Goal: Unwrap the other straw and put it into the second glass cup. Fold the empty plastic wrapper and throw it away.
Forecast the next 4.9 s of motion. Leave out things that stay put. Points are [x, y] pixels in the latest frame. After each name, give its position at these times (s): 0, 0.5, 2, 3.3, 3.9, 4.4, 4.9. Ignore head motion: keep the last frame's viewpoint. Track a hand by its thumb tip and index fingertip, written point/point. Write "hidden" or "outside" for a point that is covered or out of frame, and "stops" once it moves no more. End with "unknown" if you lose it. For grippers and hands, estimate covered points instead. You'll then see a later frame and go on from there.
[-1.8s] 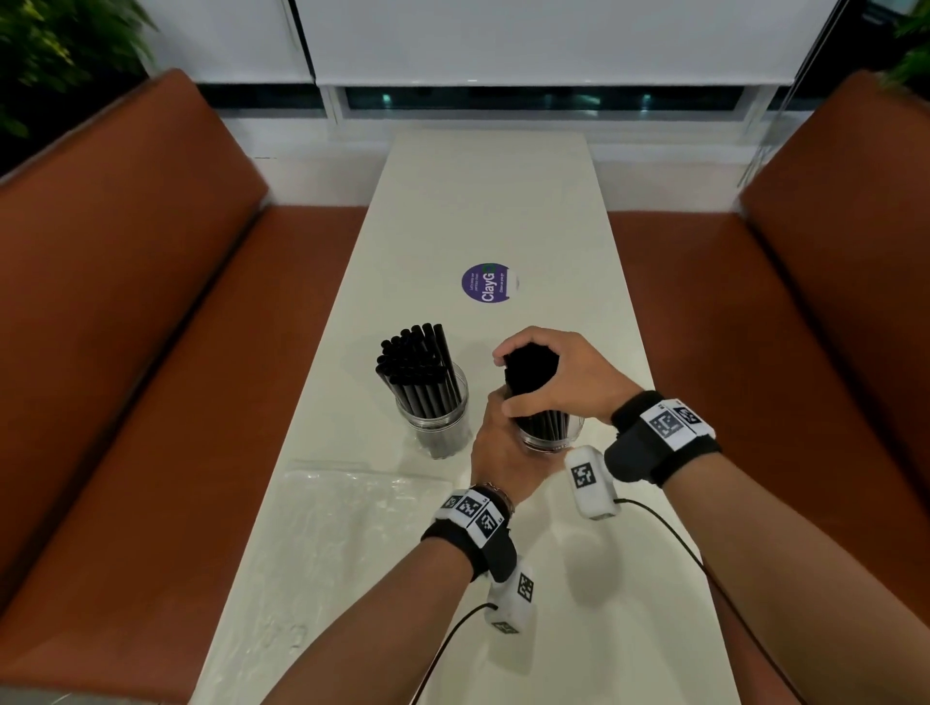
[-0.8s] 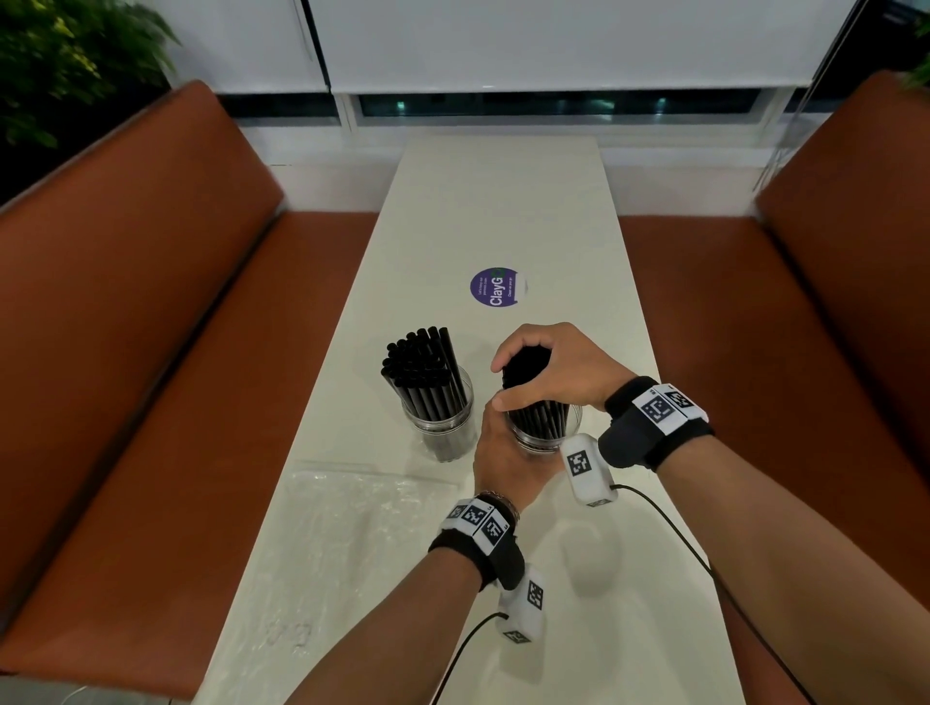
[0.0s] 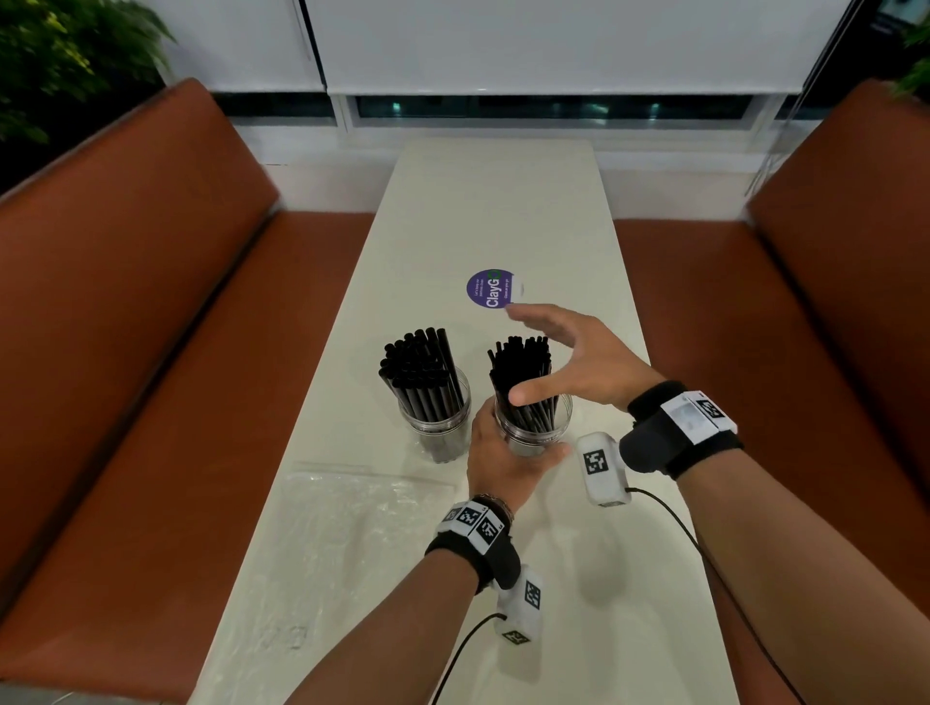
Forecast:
large clear plastic wrapper: [341, 581] [341, 581] [341, 581] [340, 634] [272, 679] outside [356, 688]
left hand: [565, 445]/[506, 398] [564, 448]/[517, 400] [572, 475]/[492, 416] [303, 609]/[241, 573] outside outside/[272, 678] [237, 686]/[253, 657]
right hand: [510, 398]/[504, 313] [483, 422]/[522, 321] [515, 411]/[518, 313] [393, 602]/[429, 564] [388, 622]/[387, 596] [484, 561]/[479, 583] [505, 607]/[497, 595]

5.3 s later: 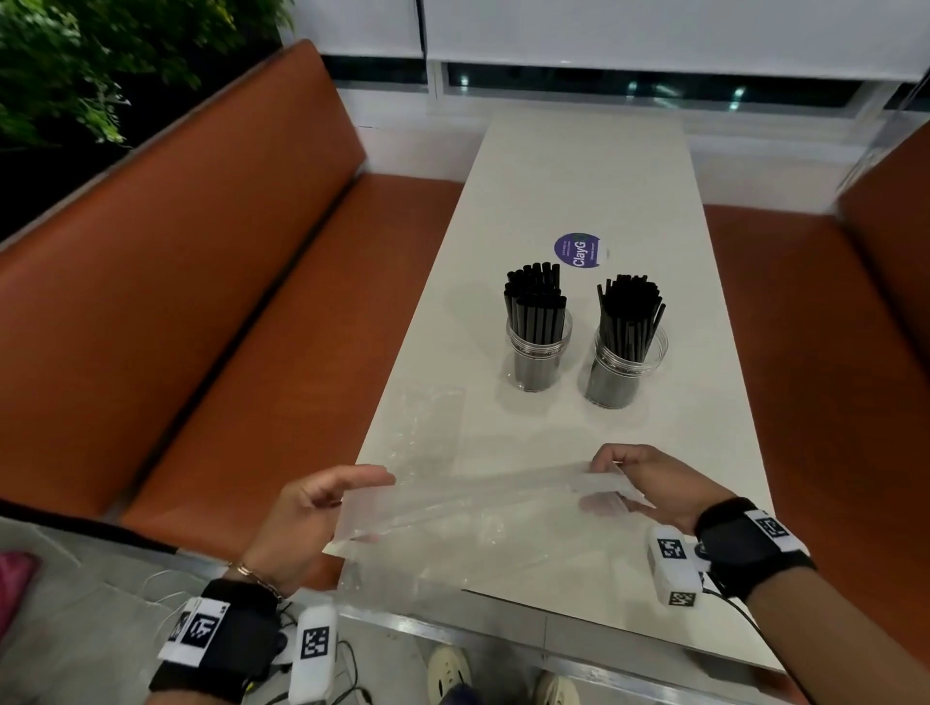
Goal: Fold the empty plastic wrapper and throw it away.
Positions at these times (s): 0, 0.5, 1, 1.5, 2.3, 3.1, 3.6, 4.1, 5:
large clear plastic wrapper: [487, 520] [479, 520] [464, 494] [436, 541] [398, 492] [408, 480] [475, 519] [509, 555] [541, 527]
left hand: [362, 516]/[384, 488] [347, 514]/[368, 508] [368, 524]/[336, 429] [369, 602]/[367, 554] [371, 540]/[350, 558] [414, 470]/[407, 473] [469, 482]/[465, 462] [465, 514]/[486, 502] [522, 514]/[520, 497]
right hand: [601, 485]/[598, 485] [605, 472]/[582, 478] [569, 500]/[557, 453] [524, 468]/[521, 466] [404, 391]/[414, 391] [398, 389]/[412, 344] [482, 490]/[480, 465] [546, 519]/[524, 513] [556, 520]/[550, 491]

